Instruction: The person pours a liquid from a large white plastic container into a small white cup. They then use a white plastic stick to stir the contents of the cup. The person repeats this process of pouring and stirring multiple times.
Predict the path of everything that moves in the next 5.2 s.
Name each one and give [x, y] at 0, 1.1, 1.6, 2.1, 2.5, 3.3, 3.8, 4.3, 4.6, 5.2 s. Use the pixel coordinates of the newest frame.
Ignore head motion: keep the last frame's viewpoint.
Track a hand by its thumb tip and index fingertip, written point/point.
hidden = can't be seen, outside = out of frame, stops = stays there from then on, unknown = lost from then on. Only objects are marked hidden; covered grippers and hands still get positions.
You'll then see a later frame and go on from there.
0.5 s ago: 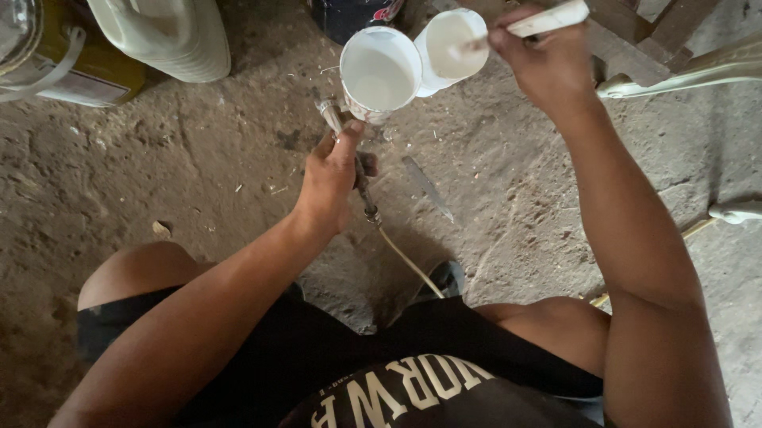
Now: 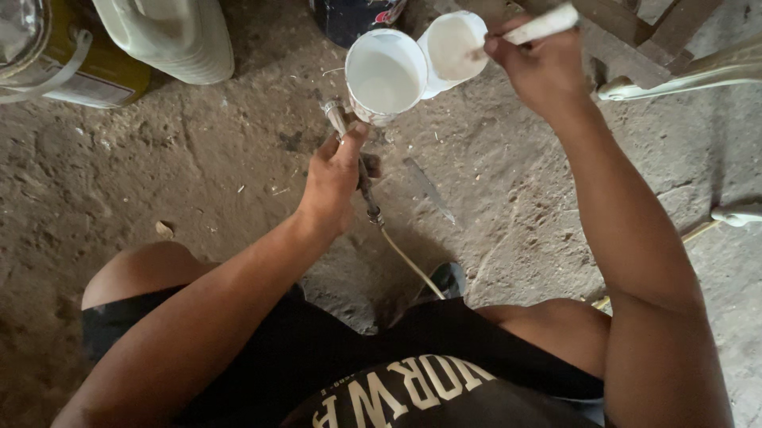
white plastic stirring stick: [522, 34] [532, 28] [523, 31] [513, 34] [526, 31] [534, 18] [546, 20] [543, 21] [542, 21] [589, 25]

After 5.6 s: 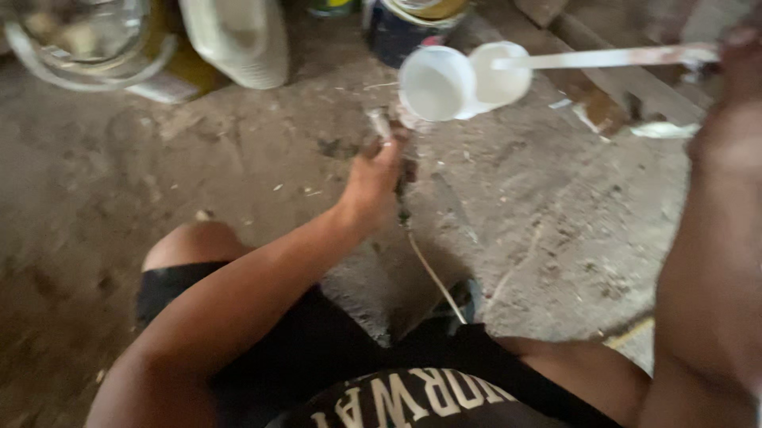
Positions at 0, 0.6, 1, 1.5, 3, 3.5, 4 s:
white plastic stirring stick: [610, 57] [633, 56] [606, 61] [606, 58] [609, 47] [624, 46] [644, 63]
right hand: [729, 55]/[724, 46] [615, 52]/[621, 48] [596, 53]/[597, 53] [594, 48]/[594, 50] [713, 35]/[702, 30] [726, 47]/[719, 52] outside/[752, 49]

